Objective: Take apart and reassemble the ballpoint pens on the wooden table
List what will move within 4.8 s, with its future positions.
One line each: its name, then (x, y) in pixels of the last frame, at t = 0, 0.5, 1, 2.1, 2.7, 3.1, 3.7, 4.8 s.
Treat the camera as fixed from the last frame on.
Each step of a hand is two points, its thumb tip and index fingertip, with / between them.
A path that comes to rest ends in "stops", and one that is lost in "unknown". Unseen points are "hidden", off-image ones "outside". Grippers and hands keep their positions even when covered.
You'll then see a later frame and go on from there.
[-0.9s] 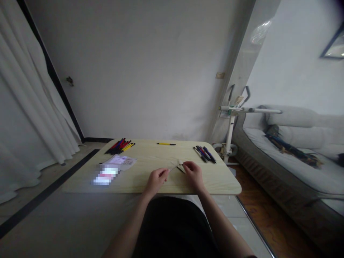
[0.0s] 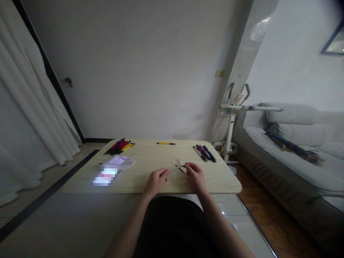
clear pen barrel: (171, 171) (172, 171) (171, 172) (162, 165) (161, 163) (163, 164) (165, 166) (167, 166)
small black pen plunger: (183, 166) (181, 168) (173, 171) (162, 168) (162, 169) (163, 170) hidden hidden
left hand: (169, 172)/(170, 178) (170, 172)/(171, 177) (169, 172)/(169, 179) (162, 166)/(164, 169) (162, 165)/(163, 168) (164, 166)/(164, 169) (164, 167)/(166, 170) (166, 169)/(167, 173)
right hand: (187, 166)/(186, 165) (183, 168)/(184, 167) (182, 170)/(180, 170) (186, 170)/(186, 170) (186, 172)/(184, 173) (186, 172)/(184, 173) (188, 172)/(186, 172) (190, 169)/(189, 168)

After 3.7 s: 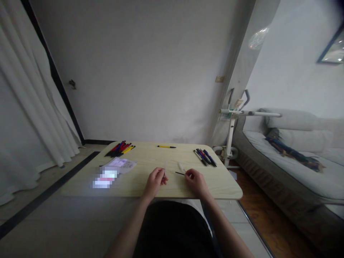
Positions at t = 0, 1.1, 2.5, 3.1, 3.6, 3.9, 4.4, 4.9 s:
clear pen barrel: (165, 169) (167, 169) (172, 174) stops
black ink refill: (181, 173) (185, 171) (192, 168) (186, 171) (182, 172) (180, 173) (179, 172) (177, 170)
left hand: (165, 171)/(166, 173) (166, 172)/(167, 176) (168, 175)/(170, 176) (169, 176)/(171, 178) (169, 175)/(171, 180) stops
right hand: (188, 176)/(186, 176) (190, 173)/(189, 172) (199, 167)/(197, 167) (193, 169)/(190, 171) (189, 170)/(186, 173) (188, 170)/(185, 173) (186, 168)/(183, 172) (185, 167)/(182, 171)

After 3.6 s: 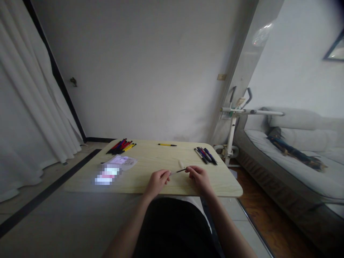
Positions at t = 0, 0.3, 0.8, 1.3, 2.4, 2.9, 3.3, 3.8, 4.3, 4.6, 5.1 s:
black ink refill: (182, 170) (181, 170) (180, 169) (179, 168) (176, 164) (177, 164) (177, 165) (177, 164) (177, 165) (178, 165) (180, 169)
right hand: (189, 168)/(186, 171) (188, 167)/(185, 171) (187, 166)/(183, 170) (185, 165)/(182, 169) (189, 169)/(188, 168) (187, 171)/(187, 169) (188, 170)/(187, 170) (188, 170)/(187, 170) (191, 169)/(189, 169) (192, 168)/(190, 168) (195, 166)/(194, 165)

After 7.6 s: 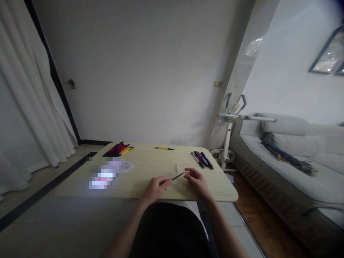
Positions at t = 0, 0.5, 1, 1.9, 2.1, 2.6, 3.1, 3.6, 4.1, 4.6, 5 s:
clear pen barrel: (170, 181) (165, 176) (166, 177) (168, 179) stops
black ink refill: (178, 176) (169, 167) (170, 168) (175, 173) (175, 172) (176, 174) (176, 175) stops
translucent pen tip section: (177, 168) (177, 168) (181, 168) (188, 169) (188, 169) (188, 169) (187, 171) (186, 173) (186, 172) (186, 174) (184, 175)
tiny metal pen spring: (184, 173) (172, 160) (173, 162) (180, 168) (181, 169) (181, 171) hidden hidden hidden hidden hidden
left hand: (170, 181)/(172, 182) (165, 176)/(167, 179) (165, 177)/(167, 180) (167, 178)/(169, 182) stops
right hand: (187, 176)/(186, 171) (178, 173)/(180, 170) (185, 171)/(185, 171) (195, 170)/(194, 169) (195, 170)/(193, 169) (195, 169)/(193, 169) (195, 169)/(192, 169) (194, 170)/(191, 171) (194, 170)/(191, 170) (193, 170)/(190, 171) (190, 172)/(187, 175)

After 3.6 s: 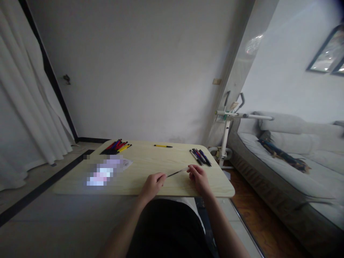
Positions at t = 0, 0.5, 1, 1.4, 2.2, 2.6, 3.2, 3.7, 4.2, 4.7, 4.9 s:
translucent pen tip section: (184, 170) (184, 170) (184, 171) (182, 172) stops
right hand: (191, 167)/(189, 168) (192, 167)/(188, 167) (191, 167)/(188, 168) (188, 169)/(185, 172) (184, 173)/(183, 171) (184, 174)/(183, 172) (183, 175)/(182, 173) (183, 175)/(182, 174) (184, 173)/(184, 180) (183, 171)/(184, 180) (184, 172)/(181, 172)

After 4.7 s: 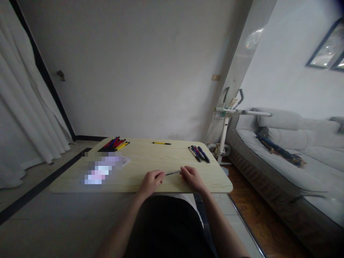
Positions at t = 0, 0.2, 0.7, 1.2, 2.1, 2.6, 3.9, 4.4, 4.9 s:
right hand: (182, 168)/(182, 176) (183, 169)/(180, 169) (182, 172)/(180, 172) (182, 170)/(182, 176) (182, 171)/(180, 170) (182, 170)/(181, 176) (181, 171)/(181, 177) stops

